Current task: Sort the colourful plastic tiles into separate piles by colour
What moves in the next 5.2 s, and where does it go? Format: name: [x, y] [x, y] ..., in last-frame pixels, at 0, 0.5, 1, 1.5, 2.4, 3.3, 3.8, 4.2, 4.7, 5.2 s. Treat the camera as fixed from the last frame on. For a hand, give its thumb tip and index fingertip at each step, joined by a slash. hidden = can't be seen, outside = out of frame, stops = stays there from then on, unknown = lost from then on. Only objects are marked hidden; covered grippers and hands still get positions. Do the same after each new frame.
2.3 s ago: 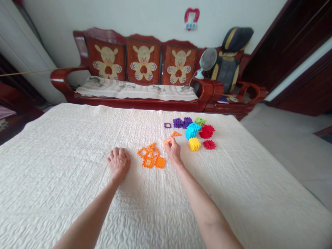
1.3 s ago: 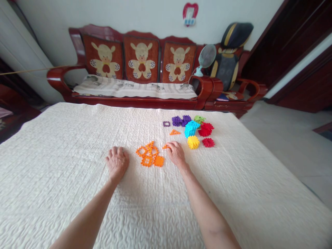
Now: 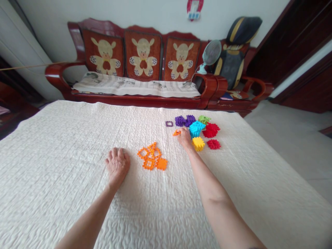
orange triangle tile: [153, 146] [153, 146] [153, 147] [168, 146] [177, 138] [178, 132] stops
right hand: [180, 134]/[177, 132] [176, 134]/[175, 133] [152, 154]/[151, 142] [164, 149]/[167, 142] [173, 142]/[178, 138] [174, 134]/[180, 130] [173, 134]/[181, 129] [174, 134]/[181, 128] [166, 148]/[164, 145] [161, 170]/[160, 160]

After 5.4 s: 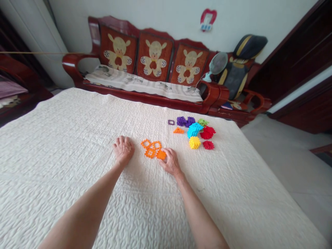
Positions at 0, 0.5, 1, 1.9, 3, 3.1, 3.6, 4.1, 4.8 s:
orange triangle tile: [179, 130] [179, 130] [179, 130] [175, 132] [159, 132] stops
orange square frame tile: [157, 145] [157, 145] [157, 145] [157, 145] [157, 145] [157, 145] [157, 146] [158, 145] [167, 143]
right hand: [161, 159]/[161, 150] [161, 159]/[161, 150] [160, 160]/[160, 152] [176, 134]/[173, 128] [161, 144]/[155, 138] [162, 147]/[155, 142] [163, 149]/[155, 143] [163, 148]/[156, 142] [167, 147]/[165, 140]

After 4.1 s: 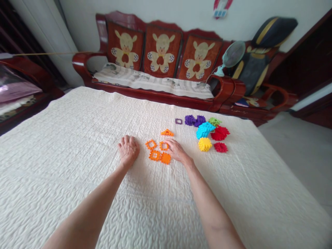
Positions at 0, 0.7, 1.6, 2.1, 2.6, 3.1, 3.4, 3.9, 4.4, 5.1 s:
orange square frame tile: [164, 146] [173, 144] [185, 132] stops
orange square frame tile: [151, 145] [151, 145] [151, 145] [151, 145] [151, 144] [155, 141] [172, 147] [176, 146] [176, 144] [186, 132]
right hand: [169, 149]/[162, 143] [173, 148]/[171, 141] [183, 133]/[184, 131] [183, 134]/[185, 131] [151, 146]/[154, 140] [153, 145]/[154, 136] [174, 151]/[169, 142] [171, 145]/[178, 141] [172, 146]/[177, 142] [183, 131]/[189, 128]

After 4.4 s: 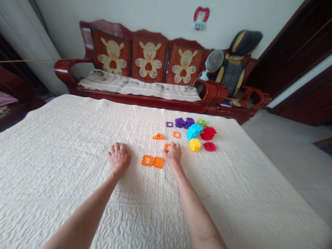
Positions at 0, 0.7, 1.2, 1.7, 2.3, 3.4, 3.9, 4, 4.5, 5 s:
orange square frame tile: [168, 147] [177, 135] stops
solid orange square tile: [159, 163] [159, 163] [159, 163] [159, 163] [158, 162] [157, 161] [163, 155] [163, 157] [163, 156] [164, 154]
right hand: [164, 150]/[169, 145] [174, 134]/[179, 130] [174, 135]/[179, 130] [174, 138]/[178, 132] [158, 170]/[156, 159] [157, 166]/[156, 161] [167, 159]/[164, 155] [166, 159]/[164, 154] [164, 161]/[164, 152] [166, 157]/[166, 148]

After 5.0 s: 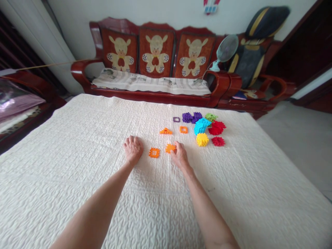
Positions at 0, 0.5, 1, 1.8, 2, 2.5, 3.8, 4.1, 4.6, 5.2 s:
orange square frame tile: [155, 152] [155, 152] [152, 154] [181, 142] [182, 144] [182, 143] [183, 129] stops
right hand: [173, 150]/[173, 142] [171, 154]/[170, 146] [151, 157]/[149, 152] [184, 141]/[184, 140] [187, 144]/[186, 144] [183, 147]/[182, 140] [181, 130]/[185, 128] [181, 130]/[185, 128] [182, 130]/[186, 128] [171, 155]/[170, 147]

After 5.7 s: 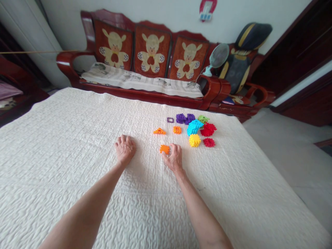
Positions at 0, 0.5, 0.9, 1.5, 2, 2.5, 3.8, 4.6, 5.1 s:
orange triangle tile: [159, 131] [159, 131] [159, 131] [159, 131] [159, 131] [159, 131] [167, 124] [176, 127] [178, 127]
solid orange square tile: [164, 149] [166, 147] [178, 129] stops
right hand: [164, 152]/[168, 145] [163, 150]/[168, 144] [176, 131]/[181, 126] [175, 129]/[182, 126] [176, 129]/[183, 125] [164, 139]/[163, 132] [169, 126]/[166, 126] [179, 129]/[176, 129] [170, 142]/[165, 139]

